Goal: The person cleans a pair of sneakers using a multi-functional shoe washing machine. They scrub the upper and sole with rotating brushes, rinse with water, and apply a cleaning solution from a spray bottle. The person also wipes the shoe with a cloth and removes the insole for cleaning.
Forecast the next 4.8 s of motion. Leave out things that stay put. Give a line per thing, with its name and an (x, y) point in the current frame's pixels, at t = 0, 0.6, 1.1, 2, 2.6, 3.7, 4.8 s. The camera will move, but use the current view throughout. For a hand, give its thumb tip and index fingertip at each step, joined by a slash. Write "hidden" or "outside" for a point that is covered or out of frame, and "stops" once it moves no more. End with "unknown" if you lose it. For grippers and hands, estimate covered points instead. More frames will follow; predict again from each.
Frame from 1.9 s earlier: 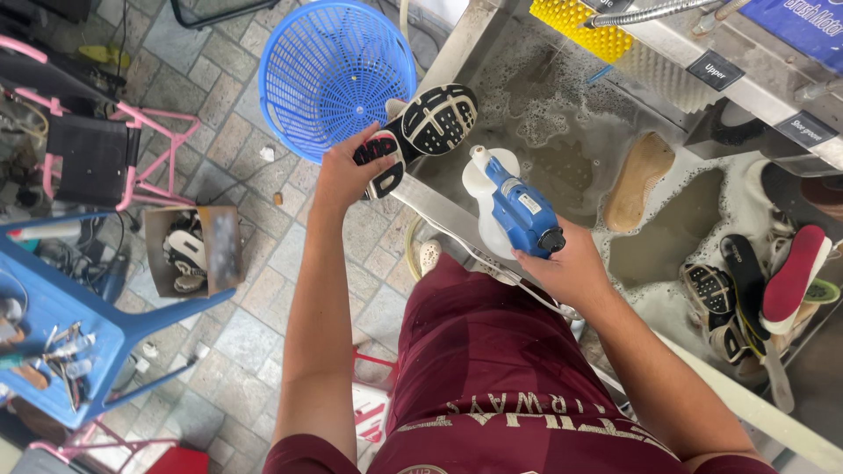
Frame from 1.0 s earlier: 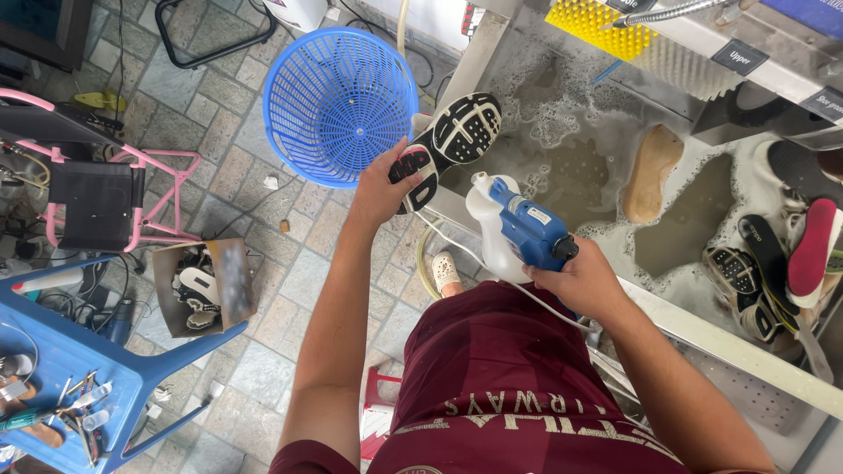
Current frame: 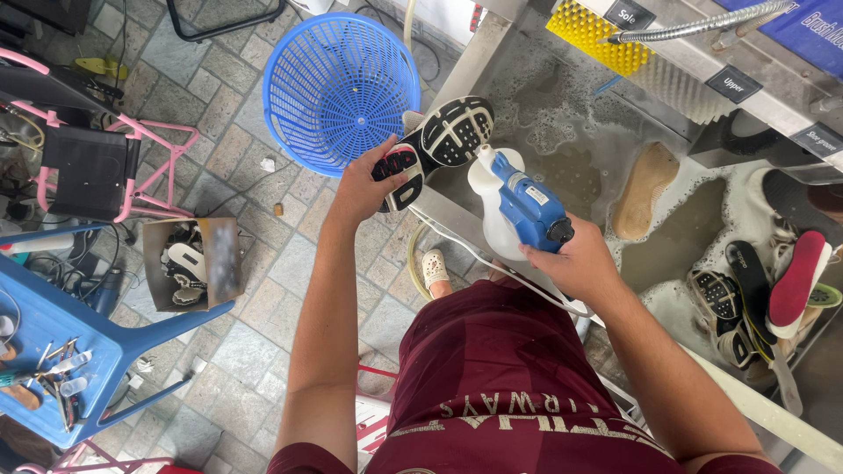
black-soled white sneaker with red logo: (431, 149) (428, 151) (428, 150) (425, 151) (422, 149) (417, 140) (415, 134)
blue spray gun with white bottle: (523, 207) (532, 196) (508, 214) (524, 192) (526, 184) (523, 219) (534, 215)
left hand: (405, 179)/(392, 135) (403, 181)/(390, 137) (402, 181)/(389, 137) (401, 182)/(387, 138) (396, 182)/(383, 137) (387, 169)/(378, 129) (384, 162)/(376, 126)
right hand: (524, 250)/(531, 228) (528, 242)/(536, 233) (512, 257)/(515, 232) (520, 236)/(528, 226) (522, 231)/(531, 219) (524, 263)/(531, 252) (529, 260)/(536, 254)

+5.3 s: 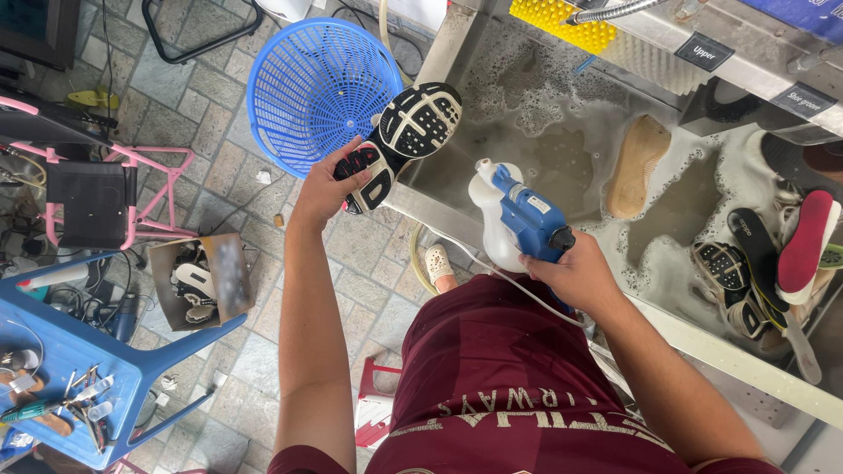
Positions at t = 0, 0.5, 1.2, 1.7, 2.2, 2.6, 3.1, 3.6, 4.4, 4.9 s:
blue spray gun with white bottle: (524, 217) (518, 220) (515, 219) (525, 214) (530, 211) (542, 209) (539, 207) (539, 210) (532, 209) (521, 197)
right hand: (525, 261)/(529, 252) (519, 265)/(526, 255) (516, 265)/(522, 249) (525, 258)/(533, 251) (527, 255)/(532, 249) (532, 253)/(537, 247) (530, 251)/(535, 247) (530, 252)/(535, 246) (524, 251)/(527, 243) (518, 243)/(525, 235)

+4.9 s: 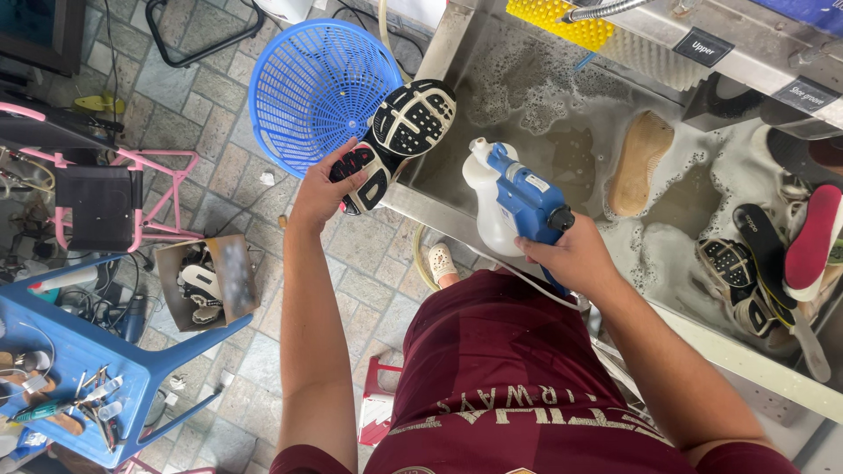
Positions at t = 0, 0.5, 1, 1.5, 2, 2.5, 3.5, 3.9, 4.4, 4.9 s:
black-soled white sneaker with red logo: (395, 140) (394, 142) (391, 144) (388, 144) (386, 148) (386, 148) (389, 129) (390, 123) (405, 155) (424, 182)
blue spray gun with white bottle: (522, 199) (512, 192) (511, 188) (514, 188) (497, 176) (492, 177) (492, 210) (502, 217) (590, 240) (612, 248)
left hand: (367, 177)/(355, 142) (365, 178)/(352, 143) (364, 180)/(351, 144) (362, 181)/(348, 146) (361, 183)/(346, 147) (361, 184)/(346, 148) (363, 162)/(350, 131) (361, 154)/(351, 125) (376, 188)/(392, 172) (420, 216)/(427, 183)
right hand: (520, 245)/(527, 237) (512, 238)/(521, 229) (510, 233)/(518, 222) (514, 232)/(521, 220) (499, 220)/(506, 211) (493, 222)/(499, 213) (495, 254)/(499, 231) (497, 262)/(502, 255) (577, 281)/(583, 263) (603, 291)/(606, 263)

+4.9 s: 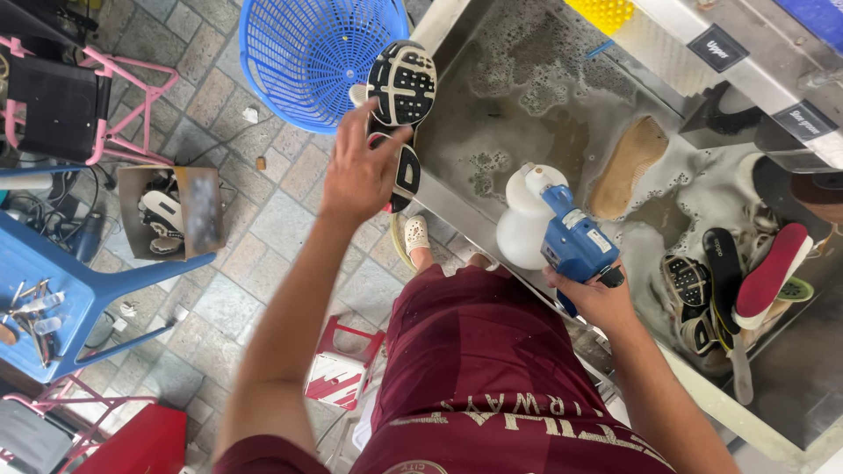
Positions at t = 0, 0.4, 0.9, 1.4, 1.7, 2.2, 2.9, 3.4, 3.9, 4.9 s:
black-soled white sneaker with red logo: (398, 125) (375, 120) (335, 107) (371, 123) (389, 133) (385, 131) stops
blue spray gun with white bottle: (566, 234) (545, 239) (538, 226) (511, 199) (506, 198) (509, 203) (498, 206) (497, 206) (496, 206) (503, 194)
left hand: (386, 160)/(400, 126) (363, 140)/(398, 138) (353, 143)/(348, 76) (396, 152)/(370, 81) (394, 165)/(372, 88) (391, 165)/(361, 87) stops
right hand: (548, 274)/(557, 249) (531, 280)/(536, 261) (522, 267)/(527, 244) (503, 250)/(504, 233) (503, 246)/(509, 220) (505, 254)/(507, 236) (498, 256)/(501, 232) (498, 255)/(502, 226) (498, 254)/(501, 229) (499, 243)/(505, 230)

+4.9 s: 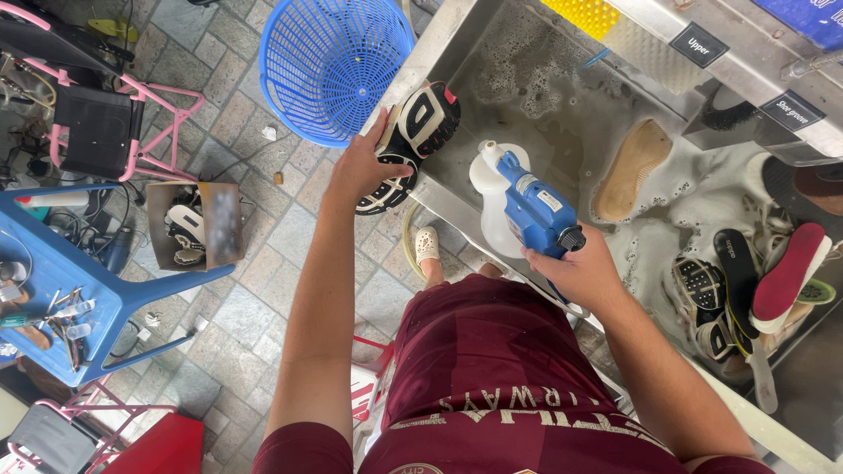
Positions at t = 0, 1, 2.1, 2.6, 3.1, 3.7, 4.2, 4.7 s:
blue spray gun with white bottle: (529, 207) (517, 222) (507, 222) (514, 219) (516, 219) (504, 225) stops
right hand: (527, 255)/(533, 242) (519, 268)/(523, 245) (512, 268)/(512, 239) (515, 265)/(517, 242) (516, 265)/(520, 251) (508, 268)/(509, 241) stops

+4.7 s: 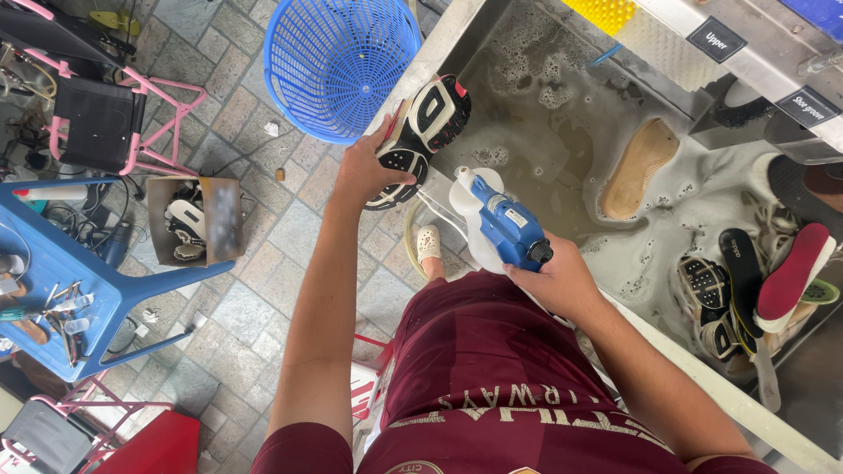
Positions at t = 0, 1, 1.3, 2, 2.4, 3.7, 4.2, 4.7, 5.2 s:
black-soled white sneaker with red logo: (416, 140) (416, 139) (412, 140) (411, 138) (392, 144) (266, 156) (356, 94) (423, 112) (549, 235)
blue spray gun with white bottle: (502, 225) (523, 223) (530, 221) (541, 217) (558, 227) hidden hidden hidden hidden
left hand: (410, 188)/(385, 115) (411, 188)/(388, 114) (410, 191)/(386, 117) (408, 188)/(379, 115) (403, 187)/(353, 134) (273, 201)/(240, 145) (333, 154)/(320, 71) (376, 158)/(404, 86) (505, 228)/(555, 242)
right hand: (509, 269)/(509, 239) (523, 268)/(528, 252) (529, 268)/(531, 253) (539, 265)/(536, 248) (556, 274)/(554, 251) unknown

